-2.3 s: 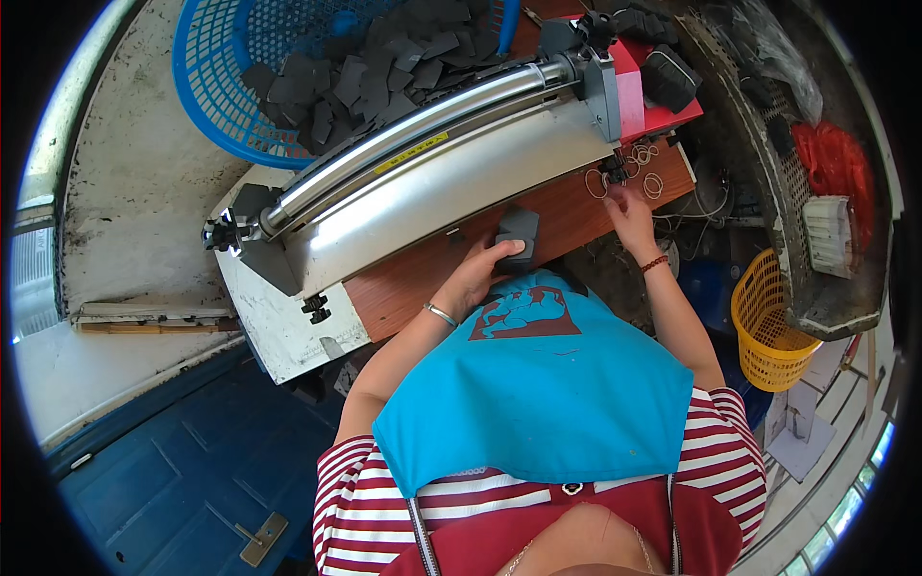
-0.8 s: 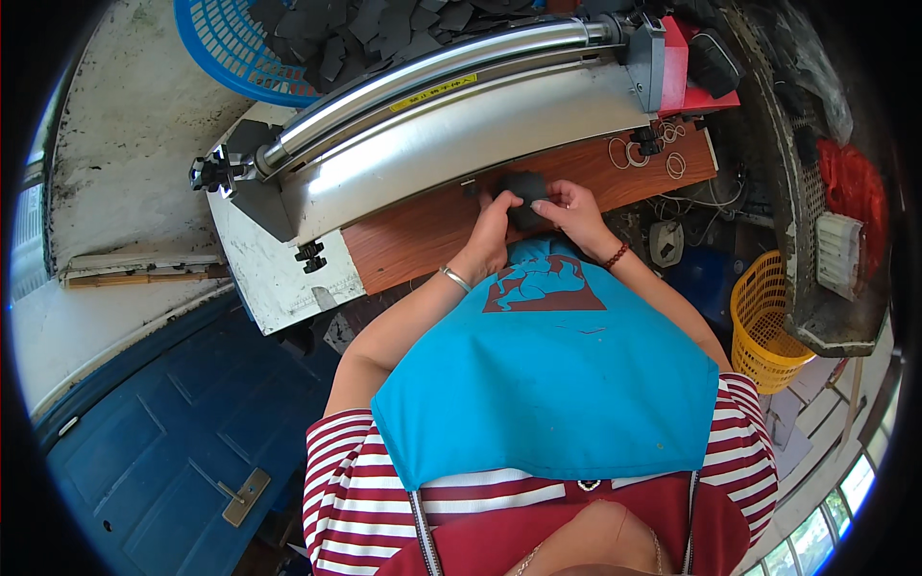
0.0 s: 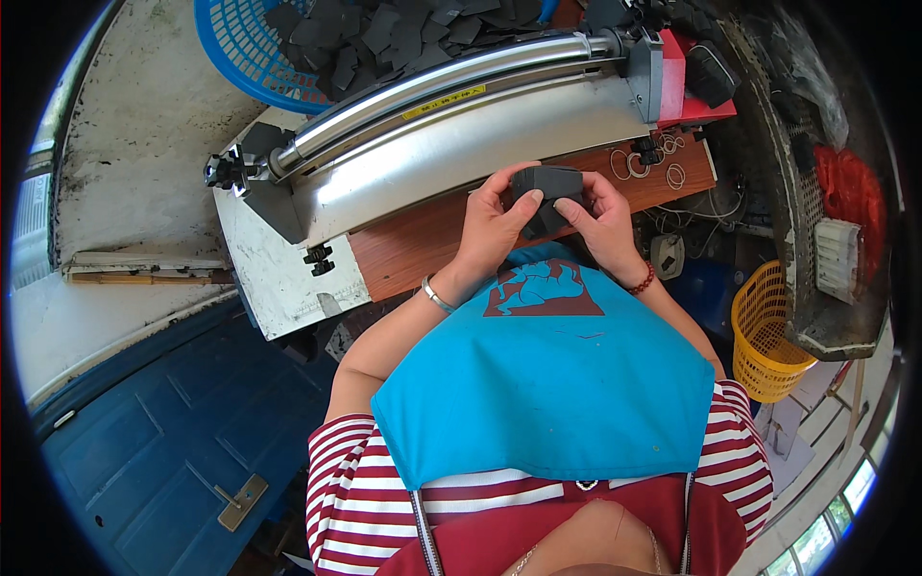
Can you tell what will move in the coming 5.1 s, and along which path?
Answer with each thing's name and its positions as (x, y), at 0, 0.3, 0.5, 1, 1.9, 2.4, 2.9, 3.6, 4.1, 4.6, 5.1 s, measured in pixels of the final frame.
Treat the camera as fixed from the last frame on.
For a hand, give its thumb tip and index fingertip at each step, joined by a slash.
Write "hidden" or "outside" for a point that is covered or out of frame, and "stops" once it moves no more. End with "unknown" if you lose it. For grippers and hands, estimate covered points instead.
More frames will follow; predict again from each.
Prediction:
stack of dark grey cut pieces: (546, 196) (546, 201) (539, 183) (520, 170) (448, 150) (419, 160) (420, 157) (412, 153) (405, 155) (414, 153) (421, 148)
left hand: (538, 194)/(537, 171) (536, 187)/(550, 172) (536, 182)/(537, 164) (524, 164)/(537, 152) (442, 143)/(449, 135) (405, 160)/(412, 150) (408, 156)/(414, 144) (398, 154)/(402, 139) (394, 156)/(391, 139) (399, 150)/(401, 134) (410, 146)/(409, 129)
right hand: (559, 206)/(560, 184) (570, 195)/(550, 180) (555, 186)/(544, 167) (554, 162)/(534, 160) (529, 133)/(530, 140) (485, 107)/(503, 120) (464, 147)/(475, 155) (453, 144)/(473, 159) (489, 134)/(512, 150) (459, 147)/(486, 165) (454, 143)/(483, 164)

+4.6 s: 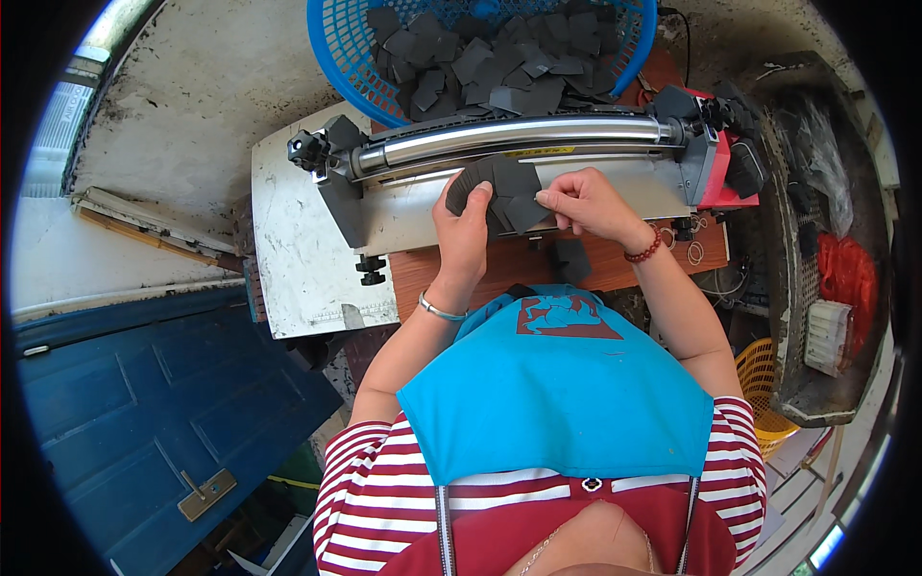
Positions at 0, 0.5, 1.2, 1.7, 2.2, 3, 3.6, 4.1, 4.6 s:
right hand: (539, 197)/(556, 218) (535, 192)/(551, 216) (535, 195)/(557, 220) (545, 193)/(563, 219) (549, 193)/(560, 217) (567, 189)/(580, 210) (565, 180)/(580, 201) (542, 195)/(557, 216) (545, 181)/(561, 204)

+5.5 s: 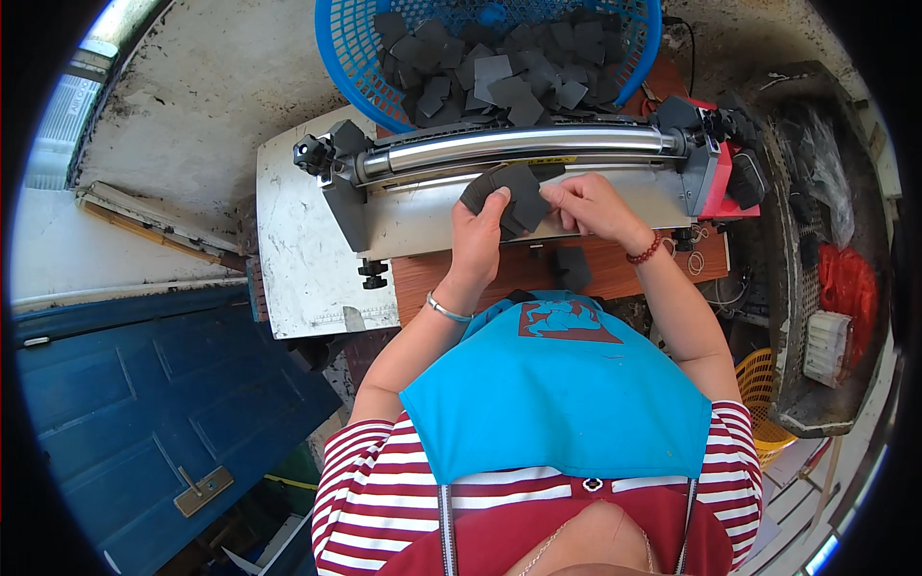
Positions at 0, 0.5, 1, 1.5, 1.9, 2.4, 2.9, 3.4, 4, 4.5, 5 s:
right hand: (547, 192)/(560, 215) (548, 202)/(561, 224) (566, 185)/(581, 208) (563, 190)/(580, 212) (538, 211)/(556, 226) (560, 197)/(575, 220) (541, 207)/(557, 229) (555, 198)/(568, 224) (542, 198)/(560, 223) (546, 196)/(561, 220) (542, 195)/(553, 217)

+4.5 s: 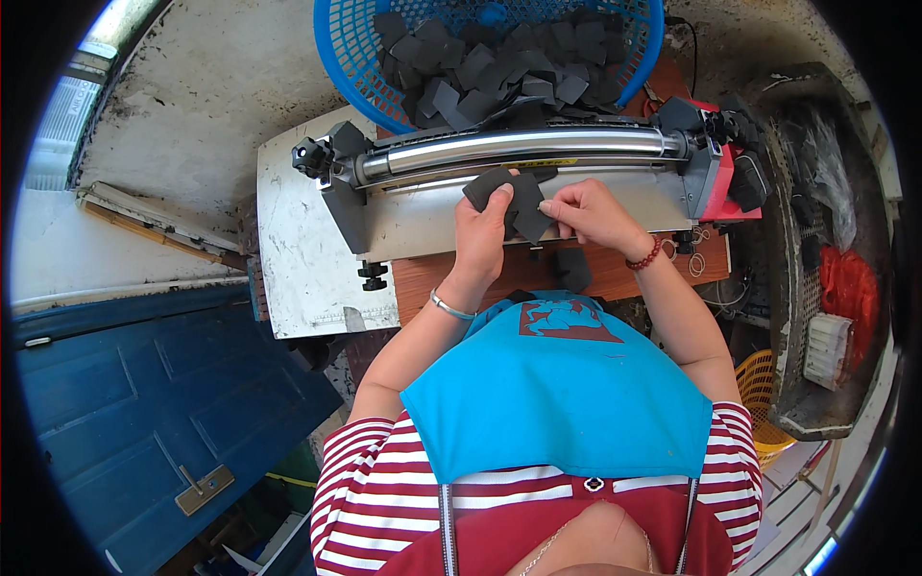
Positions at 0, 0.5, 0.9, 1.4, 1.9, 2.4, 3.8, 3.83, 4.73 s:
stack of dark grey cut pieces: (507, 200) (513, 199) (537, 199) (538, 196) (525, 194) (525, 194) (535, 195) (536, 197) hidden
left hand: (500, 185)/(511, 175) (515, 186)/(528, 180) (508, 189)/(525, 191) (508, 191)/(519, 207) (495, 193)/(510, 208) (495, 194)/(508, 207) (508, 197)/(522, 209) (508, 197)/(523, 208) (534, 108)/(546, 96)
right hand: (547, 199)/(562, 223) (542, 198)/(554, 220) (562, 192)/(562, 211) (578, 196)/(579, 212) (558, 192)/(567, 214) (576, 186)/(585, 207) (565, 188)/(574, 213) (566, 191)/(575, 215) (608, 242)/(604, 247)

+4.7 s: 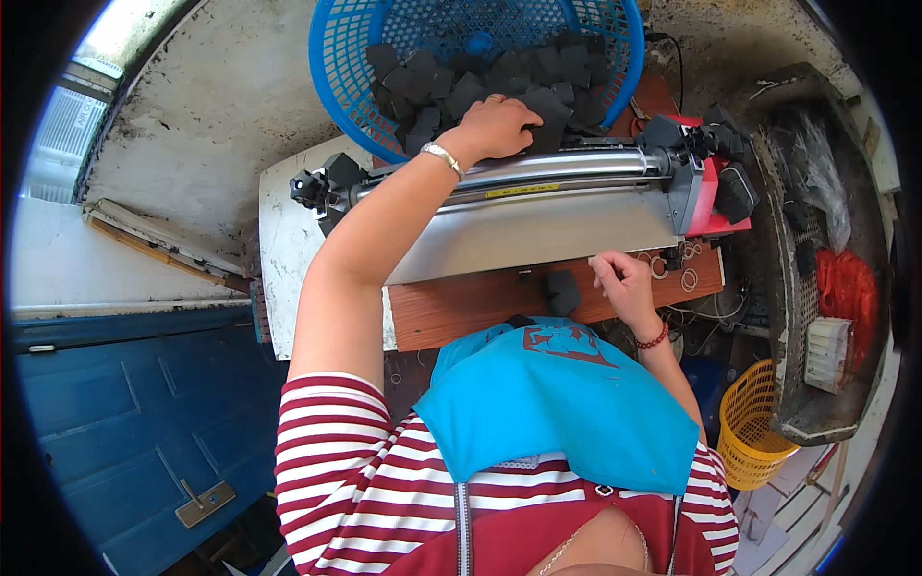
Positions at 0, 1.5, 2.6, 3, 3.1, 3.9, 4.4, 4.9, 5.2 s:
stack of dark grey cut pieces: (560, 291) (560, 291) (557, 293) (556, 295) (556, 296) (566, 292) (587, 304) (599, 276) (593, 281)
left hand: (521, 136)/(532, 124) (466, 84)/(488, 72) (493, 127)/(516, 102) (537, 332)/(551, 319) (538, 329)/(547, 317) (543, 304)/(535, 296) (581, 298)/(578, 292) (593, 282)/(582, 268) (597, 276)/(606, 266)
right hand: (594, 264)/(591, 269) (610, 293)/(605, 300) (559, 304)/(574, 297) (563, 301)/(573, 294) (564, 300)/(573, 294) (575, 294)/(574, 289) (597, 310)/(591, 300) (601, 289)/(595, 271) (615, 276)/(597, 272)

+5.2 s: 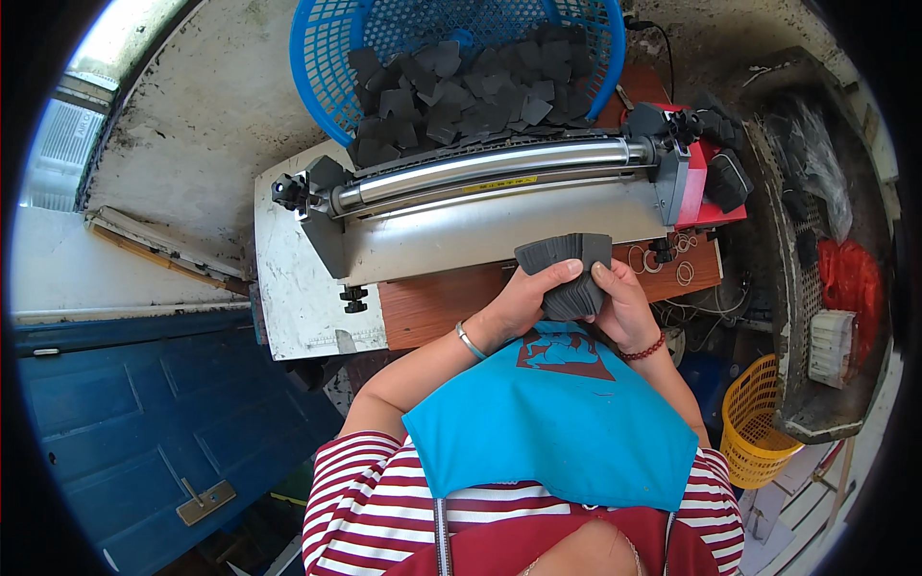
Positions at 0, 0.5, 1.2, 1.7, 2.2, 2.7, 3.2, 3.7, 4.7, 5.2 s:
stack of dark grey cut pieces: (568, 271) (533, 239) (477, 240) (478, 236) (472, 234) (468, 229) (461, 227) (458, 224) (467, 217) (465, 220)
left hand: (575, 267)/(586, 257) (530, 233)/(540, 224) (474, 236)/(481, 227) (478, 234)/(486, 222) (470, 231)/(480, 221) (466, 229)/(472, 216) (460, 228)/(463, 212) (459, 223)/(459, 206) (464, 215)/(475, 203) (464, 216)/(469, 202)
right hand: (596, 266)/(577, 263) (575, 247)/(574, 237) (552, 192)/(559, 213) (522, 228)/(529, 238) (531, 200)/(546, 222) (511, 237)/(526, 256) (537, 207)/(554, 227) (540, 212)/(558, 230) (518, 218)/(530, 237) (521, 224)/(537, 242)

